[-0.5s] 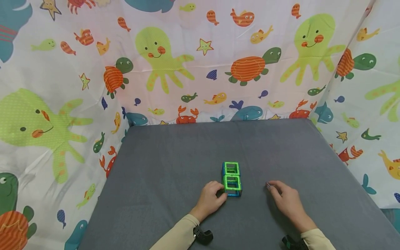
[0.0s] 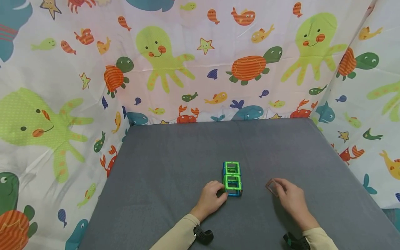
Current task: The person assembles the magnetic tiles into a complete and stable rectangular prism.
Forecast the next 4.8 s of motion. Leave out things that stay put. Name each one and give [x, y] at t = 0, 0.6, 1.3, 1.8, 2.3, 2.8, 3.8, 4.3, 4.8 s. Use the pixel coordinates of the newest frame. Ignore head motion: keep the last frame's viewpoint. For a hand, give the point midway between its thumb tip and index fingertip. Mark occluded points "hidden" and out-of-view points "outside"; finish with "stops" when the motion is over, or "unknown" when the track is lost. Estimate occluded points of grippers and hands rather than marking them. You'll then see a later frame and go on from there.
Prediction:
orange-brown square magnetic tile: [273, 187] [259, 194] [247, 199] [238, 196] [236, 194] stops
right hand: [275, 180] [265, 186] [252, 195] [245, 195] stops

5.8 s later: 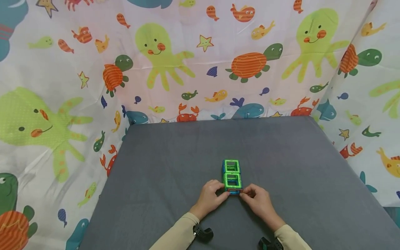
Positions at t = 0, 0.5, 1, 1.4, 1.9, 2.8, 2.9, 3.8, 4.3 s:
left hand: [230, 189] [229, 190] [229, 190] [229, 192] [229, 191] [214, 157] [213, 150] [213, 157] [211, 161]
right hand: [243, 193] [241, 193] [241, 189] [241, 190] [241, 190] [245, 184] [244, 185] [240, 180] [240, 175]

